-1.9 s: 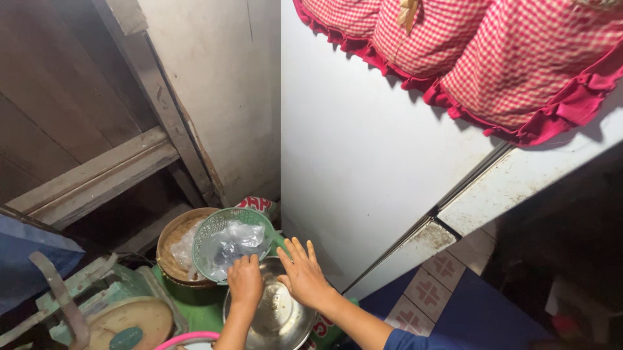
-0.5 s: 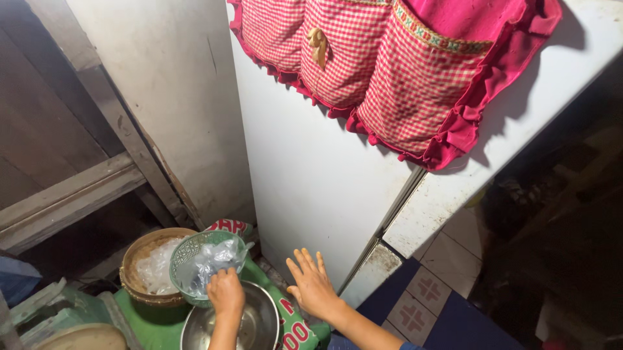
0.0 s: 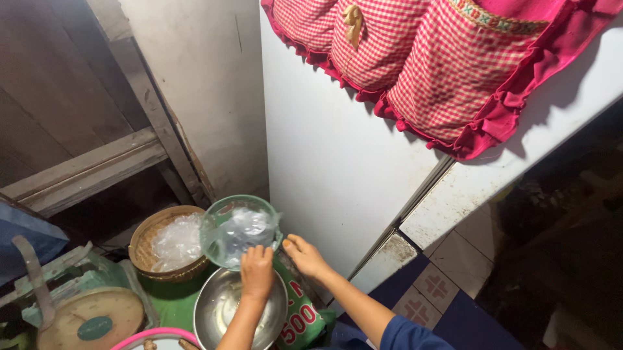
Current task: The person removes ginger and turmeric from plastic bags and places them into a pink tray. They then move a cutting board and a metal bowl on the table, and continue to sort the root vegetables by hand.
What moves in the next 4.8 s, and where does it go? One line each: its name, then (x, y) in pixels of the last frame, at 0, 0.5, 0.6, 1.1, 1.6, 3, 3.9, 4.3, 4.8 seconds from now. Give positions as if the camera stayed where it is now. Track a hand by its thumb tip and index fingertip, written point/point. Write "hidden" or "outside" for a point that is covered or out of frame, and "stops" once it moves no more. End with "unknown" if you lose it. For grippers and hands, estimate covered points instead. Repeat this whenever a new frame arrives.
green plastic colander with clear bag: (240, 231) (273, 239) (281, 250) (253, 310) (247, 314) (222, 345) (222, 345) (222, 345) (234, 320)
woven bamboo basket: (171, 244) (171, 244) (171, 244) (177, 251) (184, 241) (299, 261) (227, 271) (231, 255) (207, 243)
crumpled white plastic bag: (178, 242) (178, 242) (178, 242) (182, 249) (190, 239) (315, 243) (242, 255) (219, 264) (198, 250)
left hand: (268, 258)/(270, 255) (288, 271)/(279, 257) (254, 250)/(244, 249) (196, 266)/(175, 291) (200, 267)/(184, 274) (278, 296)/(260, 275) (221, 309)/(197, 298) (214, 299)/(191, 286) (192, 283)/(173, 273)
right hand: (285, 244)/(289, 235) (316, 253)/(316, 240) (321, 261)/(320, 248) (294, 301)/(289, 287) (284, 313)/(285, 294) (323, 249)/(322, 236) (252, 261)/(260, 237) (284, 266)/(293, 253) (280, 320)/(284, 303)

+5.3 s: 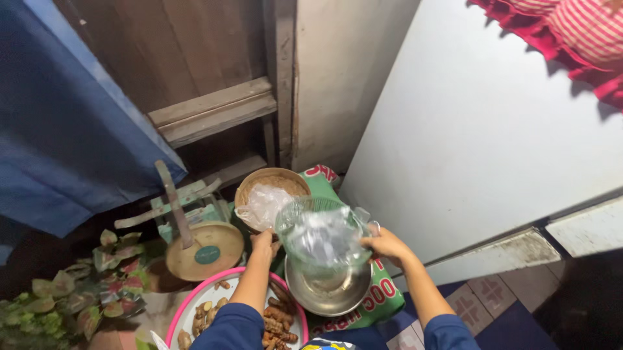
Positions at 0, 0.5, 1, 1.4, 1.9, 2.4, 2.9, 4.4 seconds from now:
green plastic colander with clear bag: (323, 235) (285, 191) (282, 191) (273, 184) (272, 190) (259, 182) (268, 185) (296, 190)
woven bamboo basket: (270, 197) (259, 206) (263, 200) (254, 202) (249, 190) (244, 195) (243, 194) (278, 206)
crumpled white plastic bag: (263, 206) (252, 205) (255, 199) (244, 201) (241, 200) (237, 200) (239, 194) (263, 195)
left hand: (275, 227)/(261, 227) (274, 231)/(258, 225) (274, 232)/(250, 216) (274, 230)/(251, 219) (275, 224)/(253, 215) (270, 224)/(247, 216) (271, 221)/(250, 224) (253, 257)/(251, 249)
right hand: (361, 242)/(355, 236) (304, 211)/(302, 212) (270, 220)/(277, 198) (275, 218)/(267, 207) (273, 222)/(264, 212) (278, 230)/(260, 201) (294, 220)/(284, 214) (294, 224)/(288, 199)

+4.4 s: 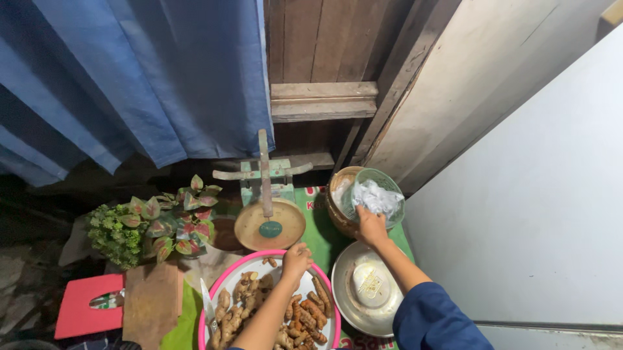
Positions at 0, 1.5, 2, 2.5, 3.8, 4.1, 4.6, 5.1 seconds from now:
shallow metal bowl: (371, 288) (371, 288) (371, 288) (371, 288) (371, 288) (371, 288) (380, 285) (341, 290)
left hand: (310, 249)/(308, 240) (283, 299)/(268, 280) (278, 296)/(266, 275) (273, 291)/(263, 268) (275, 307)/(266, 284) (270, 317)/(255, 302) (271, 318)/(254, 303) (268, 319)/(255, 308)
right hand: (356, 231)/(357, 206) (305, 305)/(301, 276) (301, 299)/(288, 277) (278, 290)/(273, 268) (281, 315)/(284, 289) (279, 324)/(281, 303) (351, 306)/(351, 302) (340, 330)/(335, 321)

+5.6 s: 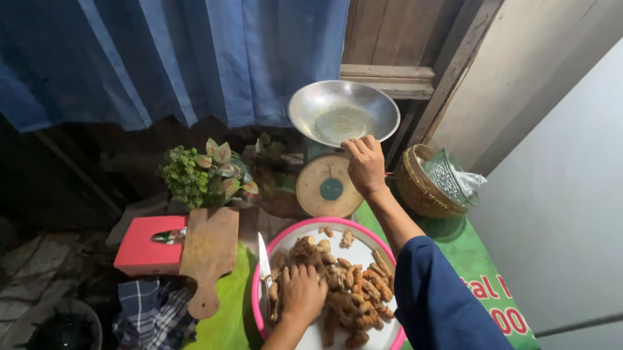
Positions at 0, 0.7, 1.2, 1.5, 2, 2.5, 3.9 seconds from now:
shallow metal bowl: (344, 114) (335, 115) (336, 126) stops
bunch of ginger roots: (305, 261) (305, 261) (305, 261) (305, 261) (305, 261) (305, 261) (312, 296)
left hand: (324, 279)/(312, 274) (323, 282)/(310, 270) (317, 274)/(308, 262) (323, 277)/(308, 266) (323, 278)/(309, 268) (324, 277)/(309, 268) (340, 328)/(332, 305)
right hand: (350, 151)/(343, 143) (341, 152)/(337, 146) (344, 245)/(343, 231) (333, 305)/(332, 279) (330, 309)/(330, 292) (327, 315)/(333, 288) (383, 290)/(376, 277)

